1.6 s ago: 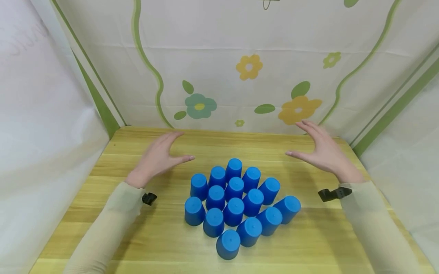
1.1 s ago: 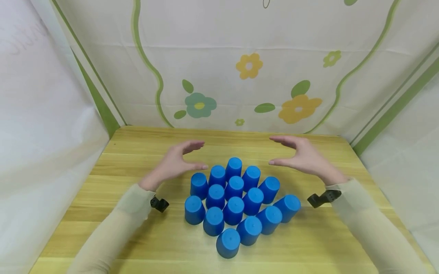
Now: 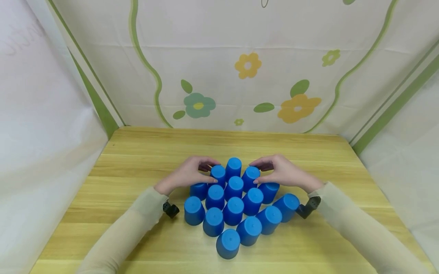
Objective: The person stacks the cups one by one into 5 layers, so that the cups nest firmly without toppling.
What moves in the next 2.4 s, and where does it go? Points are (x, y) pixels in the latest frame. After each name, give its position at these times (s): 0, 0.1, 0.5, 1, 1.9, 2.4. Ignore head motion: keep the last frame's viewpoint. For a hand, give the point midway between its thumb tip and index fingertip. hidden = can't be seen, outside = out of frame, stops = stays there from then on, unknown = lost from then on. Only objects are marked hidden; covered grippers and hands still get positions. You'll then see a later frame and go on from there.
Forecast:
blue plastic cup: (218, 176) (218, 176) (219, 176) (210, 159) (195, 139) (195, 140)
blue plastic cup: (251, 177) (251, 177) (251, 177) (250, 177) (251, 177) (255, 167)
left hand: (219, 174) (219, 174) (220, 174) (209, 153) (193, 133) (193, 134)
right hand: (252, 175) (252, 175) (252, 175) (252, 175) (253, 174) (260, 161)

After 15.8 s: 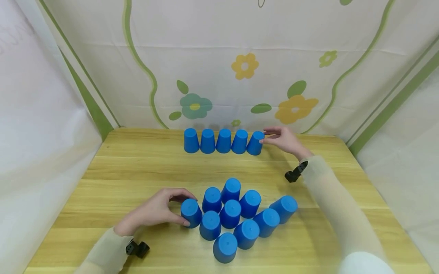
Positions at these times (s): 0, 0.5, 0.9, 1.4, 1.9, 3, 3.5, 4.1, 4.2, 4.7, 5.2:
blue plastic cup: (191, 213) (191, 212) (191, 210) (191, 209) (189, 188) (197, 125) stops
blue plastic cup: (285, 209) (285, 209) (285, 209) (285, 209) (285, 209) (284, 209) (283, 207) (283, 165) (281, 156) (268, 128) (260, 123)
left hand: (192, 212) (192, 210) (192, 210) (192, 208) (189, 186) (196, 119) stops
right hand: (263, 135) (275, 128) (286, 133) (294, 161) (291, 197) (291, 207) (290, 204) (292, 160) (291, 151) (276, 121) (266, 115)

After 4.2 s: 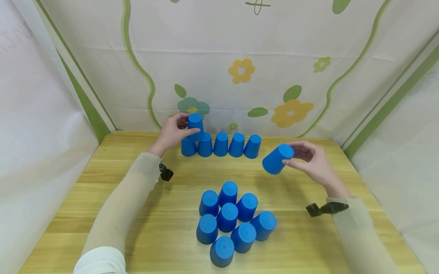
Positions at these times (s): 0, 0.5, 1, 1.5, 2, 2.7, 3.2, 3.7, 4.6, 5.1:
blue plastic cup: (278, 159) (265, 131) (257, 126) (253, 128) stops
left hand: (194, 122) (194, 122) (194, 122) (192, 122) (185, 119) (193, 144) (205, 177) (210, 201) unknown
right hand: (287, 154) (272, 124) (263, 119) (257, 121) (255, 122) (262, 127) (272, 133) (272, 151) (257, 186) (251, 199)

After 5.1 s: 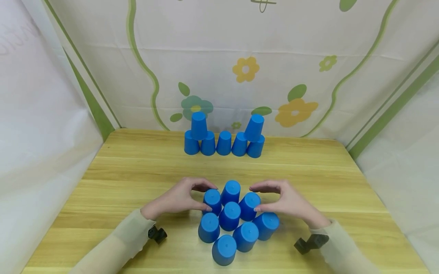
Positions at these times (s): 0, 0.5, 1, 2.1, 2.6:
blue plastic cup: (212, 201) (211, 183) (213, 148) (216, 116) (216, 123)
left hand: (214, 199) (213, 180) (212, 145) (216, 108) (216, 115)

